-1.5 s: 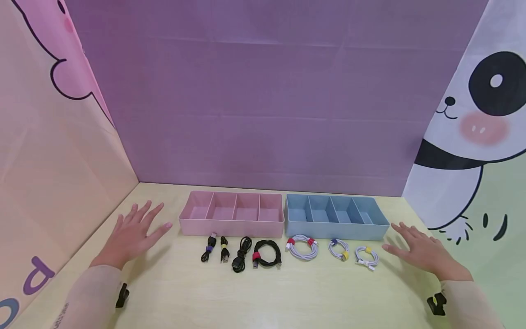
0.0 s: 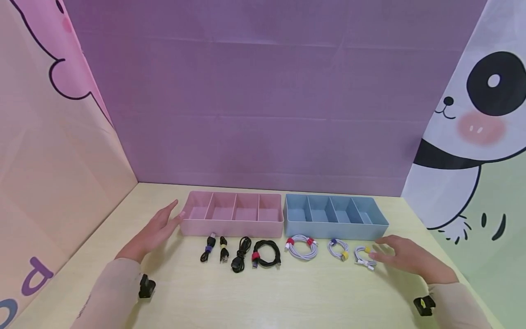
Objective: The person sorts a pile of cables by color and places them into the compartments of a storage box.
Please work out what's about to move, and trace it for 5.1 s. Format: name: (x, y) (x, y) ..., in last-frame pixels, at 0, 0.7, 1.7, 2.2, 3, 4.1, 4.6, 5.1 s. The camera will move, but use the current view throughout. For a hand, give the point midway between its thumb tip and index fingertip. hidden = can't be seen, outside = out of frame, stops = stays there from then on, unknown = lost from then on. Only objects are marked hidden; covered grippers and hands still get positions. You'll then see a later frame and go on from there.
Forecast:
white coiled cable with yellow tie: (365, 258) (365, 258) (365, 256) (365, 259) (366, 256) (362, 240) (360, 230) (357, 222)
right hand: (363, 247) (355, 245) (352, 247) (356, 250) (357, 248) (358, 235) (357, 228) (357, 221)

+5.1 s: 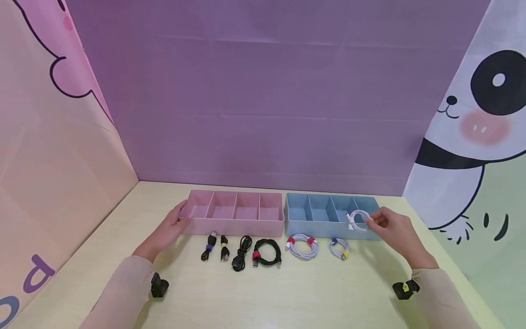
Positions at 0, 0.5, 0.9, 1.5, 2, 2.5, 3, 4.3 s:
white coiled cable with yellow tie: (358, 221) (356, 215) (353, 212) (351, 211) (348, 211) (345, 219) stops
right hand: (358, 220) (355, 214) (352, 210) (350, 208) (348, 208) (346, 206) (346, 210) (342, 221)

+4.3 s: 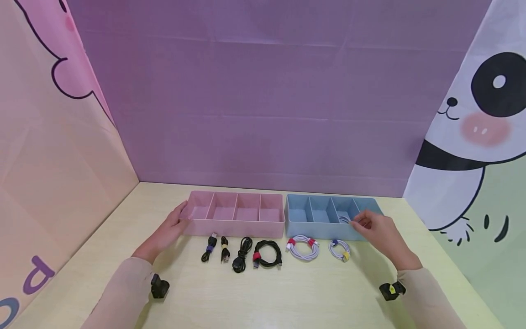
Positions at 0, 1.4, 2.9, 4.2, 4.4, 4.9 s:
white coiled cable with blue and yellow ties: (339, 249) (339, 249) (340, 254) (337, 240) (336, 237) (334, 230)
right hand: (343, 222) (333, 244) (334, 246) (332, 233) (332, 230) (329, 224)

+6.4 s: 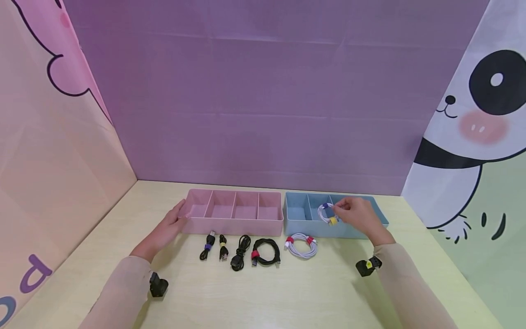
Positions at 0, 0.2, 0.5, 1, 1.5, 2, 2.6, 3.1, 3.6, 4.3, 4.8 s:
right hand: (325, 208) (324, 208) (321, 205) (320, 204) (318, 203) (318, 203) (318, 206) (316, 210) (313, 217) (308, 228) (304, 233)

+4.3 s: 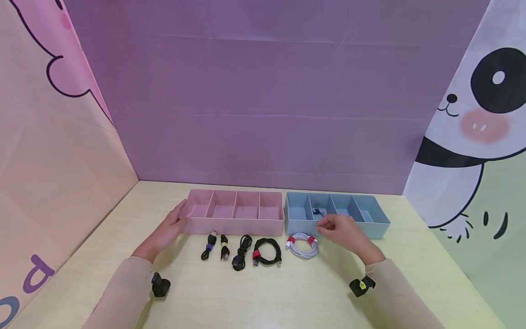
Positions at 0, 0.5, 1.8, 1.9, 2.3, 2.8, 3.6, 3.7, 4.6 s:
white coiled cable with red ties: (302, 245) (302, 245) (301, 249) (302, 249) (305, 254) (304, 252) (306, 242) (307, 240) (309, 227)
right hand: (309, 228) (305, 233) (298, 244) (299, 245) (302, 246) (301, 243) (303, 234) (303, 232) (306, 218)

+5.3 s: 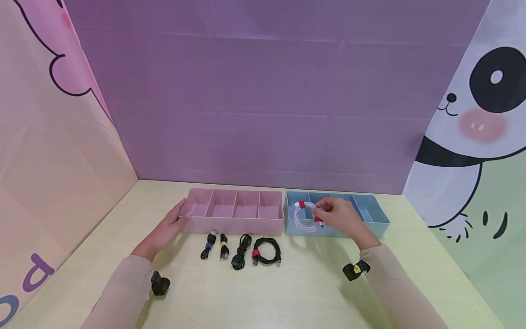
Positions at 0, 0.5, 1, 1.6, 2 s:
white coiled cable with red ties: (307, 217) (306, 209) (303, 205) stops
right hand: (304, 209) (304, 204) (302, 200) stops

